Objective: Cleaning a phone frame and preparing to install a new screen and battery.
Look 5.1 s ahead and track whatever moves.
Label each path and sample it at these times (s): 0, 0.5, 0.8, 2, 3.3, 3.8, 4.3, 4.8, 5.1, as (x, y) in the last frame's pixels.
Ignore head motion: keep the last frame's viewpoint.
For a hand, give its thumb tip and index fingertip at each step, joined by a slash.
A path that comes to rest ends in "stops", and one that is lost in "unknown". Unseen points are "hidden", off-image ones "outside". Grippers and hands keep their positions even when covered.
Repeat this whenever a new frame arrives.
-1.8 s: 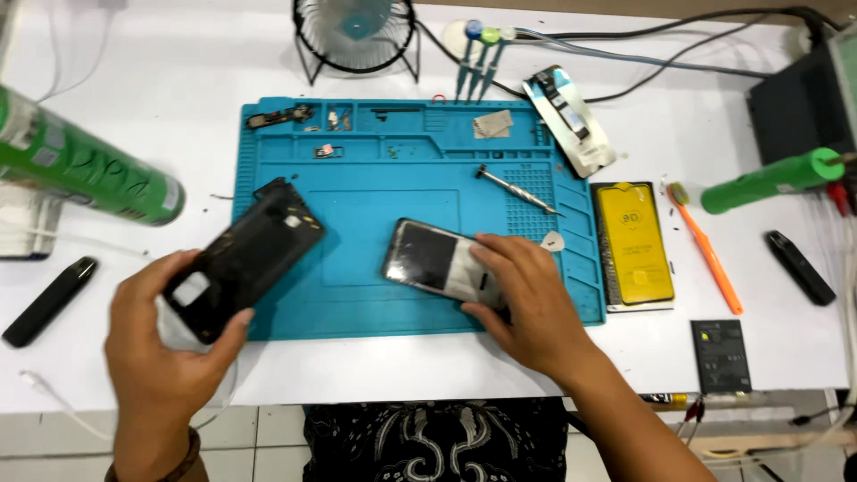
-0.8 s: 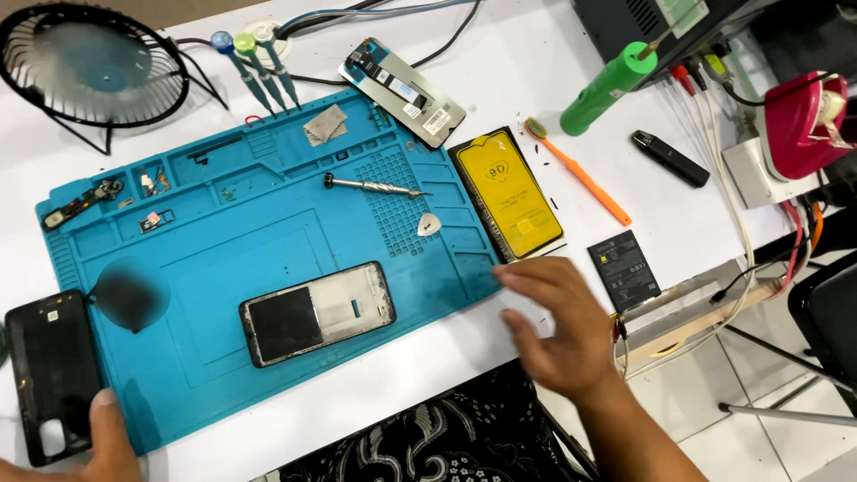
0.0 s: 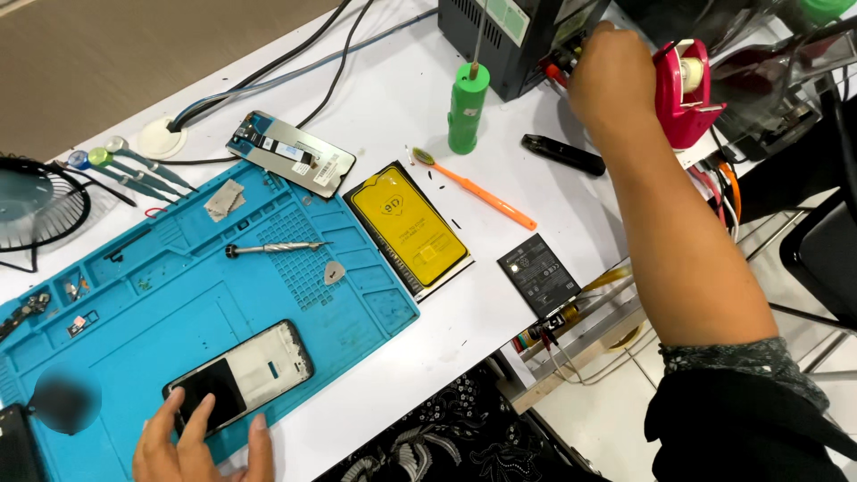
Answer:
left hand: (259, 415)/(203, 396) (270, 393)/(230, 372) (287, 400)/(248, 370) (442, 326)/(429, 283) stops
right hand: (599, 79)/(601, 58) (582, 52)/(597, 40) (578, 53)/(591, 50) (576, 54)/(592, 49) (578, 57)/(592, 33) stops

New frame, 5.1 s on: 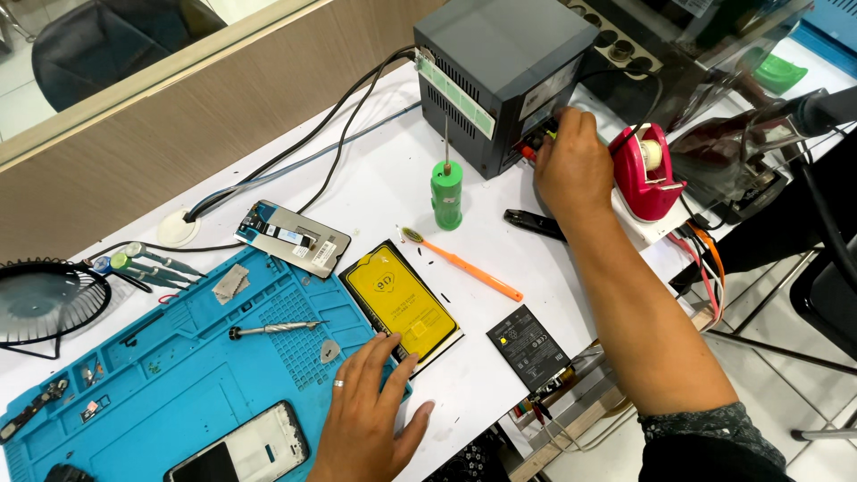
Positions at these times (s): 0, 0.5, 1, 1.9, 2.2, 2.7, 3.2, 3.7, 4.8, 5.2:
black phone battery: (529, 348) (529, 348) (529, 348) (529, 348) (529, 348) (529, 348) (529, 348) (529, 348) (529, 348) (547, 352)
left hand: (429, 403)/(415, 360) (429, 402)/(416, 361) (429, 402)/(416, 361) (429, 402)/(416, 361) (432, 401)/(419, 360) (456, 424)/(440, 387) (556, 474)/(541, 424) (549, 437)/(551, 422) (524, 443)/(521, 408) (510, 379)/(548, 347)
right hand: (549, 143)/(559, 118) (551, 142)/(560, 117) (551, 143)/(560, 118) (548, 143)/(559, 117) (554, 137)/(562, 115) (609, 334)/(603, 339) (545, 414)/(542, 406) (548, 414)/(548, 410) (544, 422)/(535, 414) (539, 423)/(537, 417)

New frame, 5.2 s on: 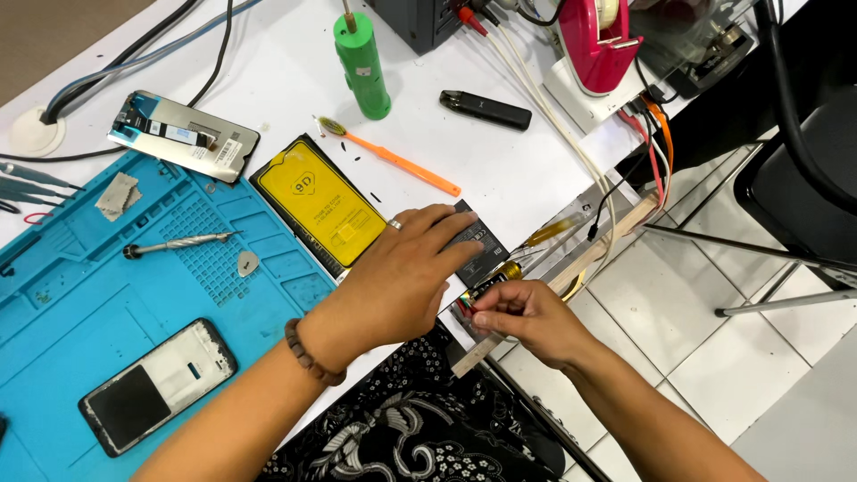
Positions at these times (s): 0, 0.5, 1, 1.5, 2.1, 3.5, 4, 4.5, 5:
black phone battery: (479, 250) (485, 260) (481, 262) (460, 273) (432, 259) (417, 260) (344, 292) (277, 304) (276, 318)
red and black alligator clip leads: (467, 312) (543, 358) (481, 296) (479, 297) (461, 267) hidden hidden hidden hidden
left hand: (440, 281)/(478, 244) (434, 255)/(476, 252) (433, 270)/(478, 248) (470, 301)/(467, 244) (453, 267)/(423, 254) (433, 267)/(404, 247) (313, 309)/(305, 304) (141, 415)/(79, 370) (141, 441)/(75, 388)
right hand: (475, 322)/(473, 316) (544, 347)/(531, 336) (485, 296)/(484, 299) (490, 293)/(479, 298) (467, 275)/(466, 259) (503, 324)/(503, 326) (483, 343)/(469, 317) (255, 358)/(225, 285) (257, 342)/(237, 298)

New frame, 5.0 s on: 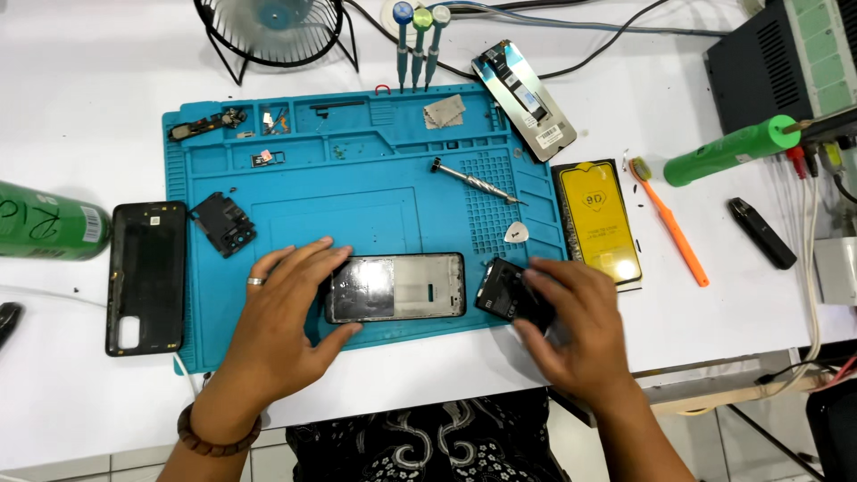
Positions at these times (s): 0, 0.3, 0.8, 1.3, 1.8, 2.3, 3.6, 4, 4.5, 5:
yellow screen protector pack: (599, 222) (594, 214) (603, 210) (606, 215) (573, 240) (504, 251) (606, 262) (678, 290) stops
new phone screen with orange flex cable: hidden hidden hidden hidden (522, 220) (462, 219) (435, 202) (394, 227) (453, 141) (591, 91)
left hand: (359, 326)/(348, 253) (363, 325)/(353, 253) (402, 304)/(397, 237) (487, 271)/(497, 218) (475, 253)/(497, 225) (443, 239)/(451, 231) (370, 179)/(371, 193) (320, 191)/(324, 208) (372, 318)/(343, 214) (368, 330)/(356, 240)
right hand: (520, 312)/(535, 268) (564, 248)/(632, 203) (584, 252)/(638, 196) (594, 257)/(644, 199) (569, 280)/(604, 203) (508, 284)/(537, 215) (554, 278)/(595, 211) (434, 266)/(425, 181) (471, 226)/(459, 135) (600, 158)/(558, 71)

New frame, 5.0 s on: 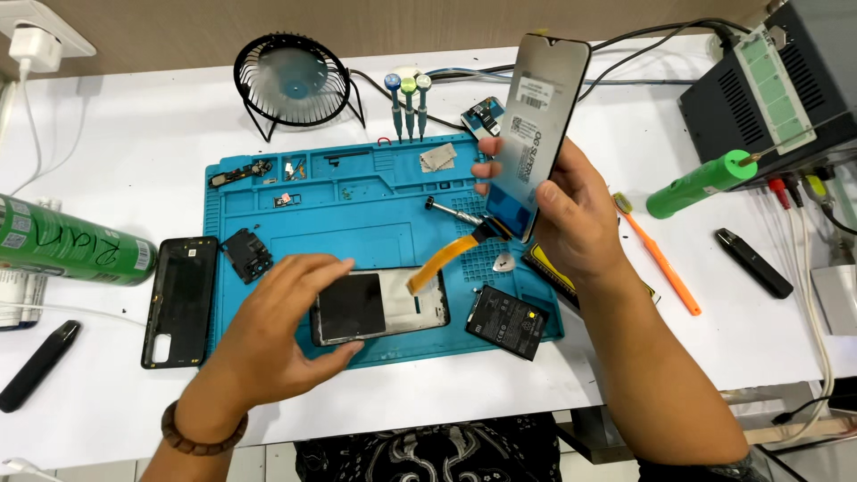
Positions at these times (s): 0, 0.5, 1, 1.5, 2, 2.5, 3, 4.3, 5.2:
black and silver phone frame: (380, 304) (398, 241) (376, 236) (353, 234) (334, 223) (333, 222) (348, 229) (386, 255) (392, 263)
new phone screen with orange flex cable: (536, 137) (583, 119) (592, 122) (583, 124) (561, 143) (542, 150) (520, 164) (490, 192) (490, 198)
left hand: (363, 344)/(353, 264) (400, 270)/(385, 180) (373, 272)/(351, 179) (341, 266)/(328, 173) (319, 255)/(300, 167) (326, 252)/(295, 165) (354, 268)/(314, 173) (412, 298)/(355, 206) (425, 309)/(361, 220)
right hand: (541, 188)/(515, 122) (583, 163)/(557, 103) (586, 175)/(568, 101) (567, 183)/(572, 100) (527, 211)/(543, 123) (516, 221)/(524, 147) (490, 240)/(495, 155) (433, 254)/(435, 190) (436, 255)/(440, 191)

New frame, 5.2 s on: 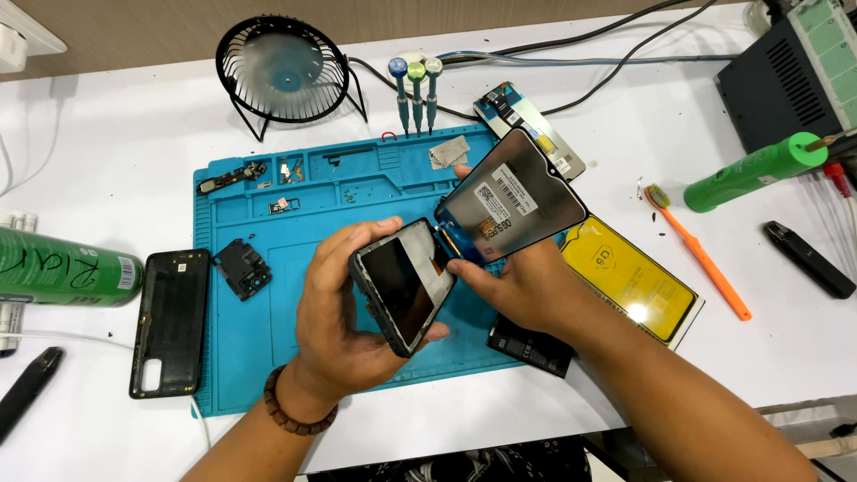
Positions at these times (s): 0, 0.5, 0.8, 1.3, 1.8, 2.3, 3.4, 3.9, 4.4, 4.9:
black and silver phone frame: (403, 283) (405, 283) (399, 281) (397, 271) (391, 265) (385, 263) (345, 263) (347, 266) (351, 263) (371, 263)
new phone screen with orange flex cable: (510, 198) (502, 204) (506, 203) (476, 224) (465, 235) (420, 254) (369, 247) (358, 252) (357, 252) (379, 252)
left hand: (443, 335)/(364, 234) (443, 334)/(368, 234) (437, 331)/(361, 227) (423, 329)/(357, 213) (412, 324)/(360, 207) (418, 323)/(366, 210) (359, 307)/(330, 198) (338, 282)/(334, 190) (305, 243)/(334, 196) (327, 229)/(357, 201)
right hand: (450, 265)/(453, 192) (458, 275)/(443, 227) (463, 286)/(437, 243) (463, 311)/(444, 235) (458, 318)/(437, 207) (445, 324)/(420, 227) (422, 337)/(398, 261) (421, 361)/(389, 261) (433, 314)/(403, 264) (439, 313)/(411, 260)

